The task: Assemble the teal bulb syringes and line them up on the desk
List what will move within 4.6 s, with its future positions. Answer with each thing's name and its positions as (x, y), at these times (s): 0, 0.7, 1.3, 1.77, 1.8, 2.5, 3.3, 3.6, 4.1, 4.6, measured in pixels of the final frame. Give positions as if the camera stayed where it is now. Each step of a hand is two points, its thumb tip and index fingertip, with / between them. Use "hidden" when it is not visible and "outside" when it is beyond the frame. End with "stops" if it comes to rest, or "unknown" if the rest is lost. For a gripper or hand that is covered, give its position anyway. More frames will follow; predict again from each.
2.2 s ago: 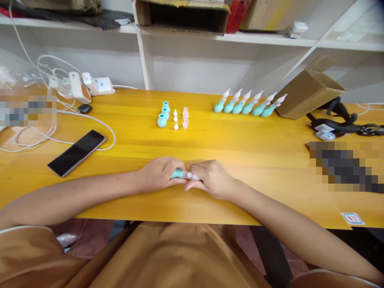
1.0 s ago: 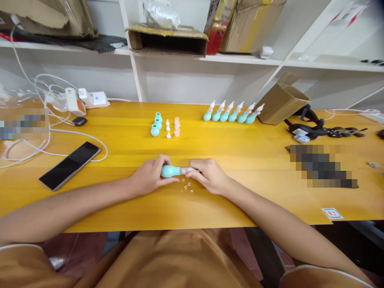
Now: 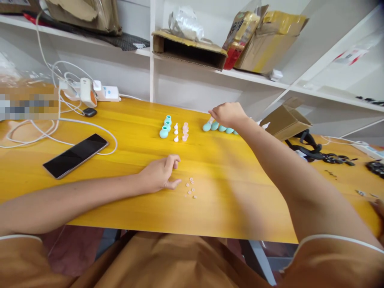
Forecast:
white nozzle tip: (176, 138) (176, 138) (176, 138) (176, 140) (176, 139) (193, 162) (189, 171) stops
left hand: (177, 180)/(177, 164) (177, 181)/(178, 165) (178, 181)/(179, 166) (178, 181)/(178, 166) (177, 181)/(178, 166) (187, 188)/(192, 183) (184, 177)/(182, 173) (185, 174)/(182, 170) (186, 178)/(181, 175) (185, 172)/(184, 173)
right hand: (209, 112)/(216, 118) (209, 109)/(217, 114) (187, 135)/(180, 136) (178, 139)/(175, 137) (178, 139)/(175, 137) (195, 158)/(195, 159) (193, 172)/(194, 169) stops

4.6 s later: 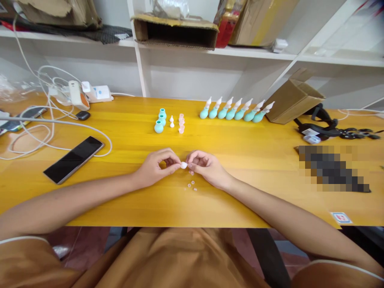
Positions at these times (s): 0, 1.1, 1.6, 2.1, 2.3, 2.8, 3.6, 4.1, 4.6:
white nozzle tip: (184, 165) (184, 168) (189, 156) (190, 152) stops
translucent pink connector tube: (181, 130) (181, 130) (181, 130) (181, 130) (181, 130) (182, 133) (194, 157) (192, 161) (186, 168)
left hand: (181, 166)/(180, 167) (184, 170)/(179, 166) (180, 160)/(175, 156) (175, 159)/(174, 160) (174, 160)/(174, 161) (171, 161)/(173, 158) (184, 178)/(189, 178) (181, 177)/(181, 177) (182, 172)/(179, 169)
right hand: (186, 166)/(190, 164) (187, 169)/(191, 165) (191, 157)/(194, 156) (197, 145)/(191, 145) (191, 133)/(183, 130) (182, 135)/(182, 131) (194, 159)/(195, 156) (193, 165)/(196, 156) (187, 173)/(188, 164)

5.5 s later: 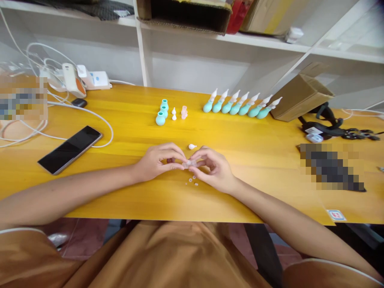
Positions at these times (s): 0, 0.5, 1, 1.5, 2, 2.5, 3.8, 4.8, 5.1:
translucent pink connector tube: (189, 164) (191, 162) (191, 162) (190, 162) (192, 161) (202, 150) (197, 149) stops
left hand: (184, 168)/(188, 165) (184, 170)/(194, 162) (185, 170)/(192, 162) (183, 166)/(190, 162) (182, 167)/(195, 160) (177, 159)/(184, 158) (191, 152)/(187, 148) stops
right hand: (190, 169)/(191, 161) (192, 167)/(195, 159) (193, 166)/(194, 159) (192, 168)/(193, 160) (195, 166)/(195, 158) (203, 155)/(205, 144) (198, 155)/(194, 142) (195, 155)/(196, 150) (196, 156)/(196, 151)

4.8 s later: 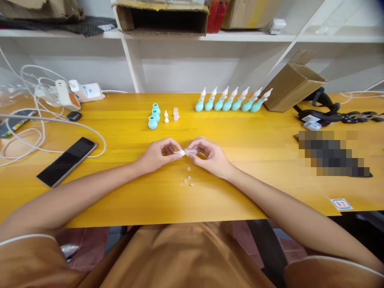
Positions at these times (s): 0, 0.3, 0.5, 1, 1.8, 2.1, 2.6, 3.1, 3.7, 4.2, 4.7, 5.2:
white nozzle tip: (181, 153) (182, 153) (181, 153) (181, 155) (180, 158) (181, 160) (181, 161) (181, 153) (195, 142) (202, 142) (201, 146) (201, 149)
translucent pink connector tube: (191, 152) (190, 153) (190, 154) (190, 156) (190, 159) (189, 160) (189, 159) (189, 155) (194, 149) (194, 147) (192, 147) (192, 150)
teal rubber bulb: (152, 123) (152, 123) (152, 123) (152, 123) (152, 123) (152, 123) (152, 123) (152, 123) (152, 123) (150, 122) (176, 153) (177, 152)
left hand: (183, 155)/(180, 152) (183, 155)/(179, 152) (183, 157)/(180, 153) (183, 159)/(180, 157) (184, 162)/(177, 162) (183, 164)/(177, 164) (182, 164)/(177, 166) (183, 156)/(181, 152) (153, 127)/(145, 117) (152, 126)/(146, 121) (176, 158)/(178, 150) (181, 156)/(179, 149)
right hand: (187, 157)/(188, 151) (188, 157)/(188, 152) (187, 158)/(187, 154) (184, 161)/(186, 157) (185, 162)/(185, 159) (185, 163)/(184, 159) (185, 164)/(184, 160) (186, 158)/(187, 153) (190, 150)/(190, 145) (194, 146)/(195, 143) (192, 151)/(195, 144) (193, 154)/(194, 140)

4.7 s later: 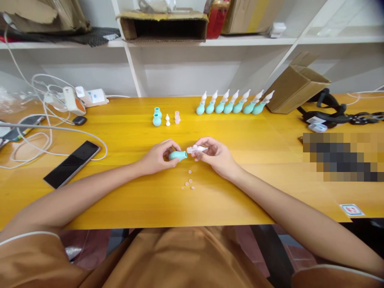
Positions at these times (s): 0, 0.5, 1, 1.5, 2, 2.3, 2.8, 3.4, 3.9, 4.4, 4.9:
white nozzle tip: (202, 149) (202, 152) (203, 155) (201, 158) (199, 162) (197, 162) (199, 157) (201, 155) (197, 159) (197, 160) (197, 163)
translucent pink connector tube: (193, 150) (193, 153) (194, 154) (190, 163) (190, 160) (189, 160) (191, 156) (193, 154) (192, 157) (192, 159) (193, 162)
teal rubber bulb: (178, 156) (178, 155) (179, 157) (176, 162) (176, 158) (176, 158) (176, 154) (179, 154) (179, 157) (180, 159) (185, 161)
left hand: (178, 161)/(179, 153) (182, 159)/(181, 152) (180, 155)/(181, 153) (176, 155)/(180, 161) (178, 159)/(177, 154) (177, 162)/(175, 154) (178, 160)/(175, 149) (180, 155)/(178, 150) (181, 167)/(180, 154) (181, 169)/(182, 157) (179, 168)/(187, 163)
right hand: (193, 154)/(197, 146) (194, 157)/(195, 143) (195, 160)/(195, 148) (197, 173)/(189, 171) (195, 167)/(194, 166) (194, 166)/(198, 166) (194, 160)/(201, 160) (191, 163)/(193, 150) (193, 163)/(195, 159) (191, 164)/(195, 163) (190, 167)/(193, 166)

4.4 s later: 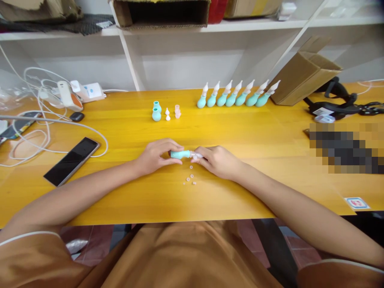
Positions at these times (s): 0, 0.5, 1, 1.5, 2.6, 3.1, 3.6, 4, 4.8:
white nozzle tip: (197, 155) (198, 158) (199, 159) (199, 164) (199, 155) hidden hidden hidden hidden
translucent pink connector tube: (193, 154) (193, 157) (193, 158) (194, 163) (194, 155) (192, 156) (191, 160) (191, 158) hidden
teal rubber bulb: (180, 154) (185, 157) (182, 156) (181, 161) (184, 154) (180, 151) (181, 157) (178, 154) (197, 131)
left hand: (182, 165)/(183, 152) (179, 164)/(188, 158) (175, 164)/(188, 166) (173, 169)/(182, 176) (187, 157)/(186, 152) (188, 155)/(186, 151) (188, 162)/(188, 153) (192, 158)/(186, 154) (191, 134)/(199, 131)
right hand: (192, 159)/(195, 158) (190, 162)/(194, 161) (190, 165)/(200, 168) (193, 171)/(201, 175) (192, 160)/(197, 158) (191, 158)/(198, 157) (188, 161)/(195, 160) (187, 162)/(195, 160) (207, 131)/(200, 131)

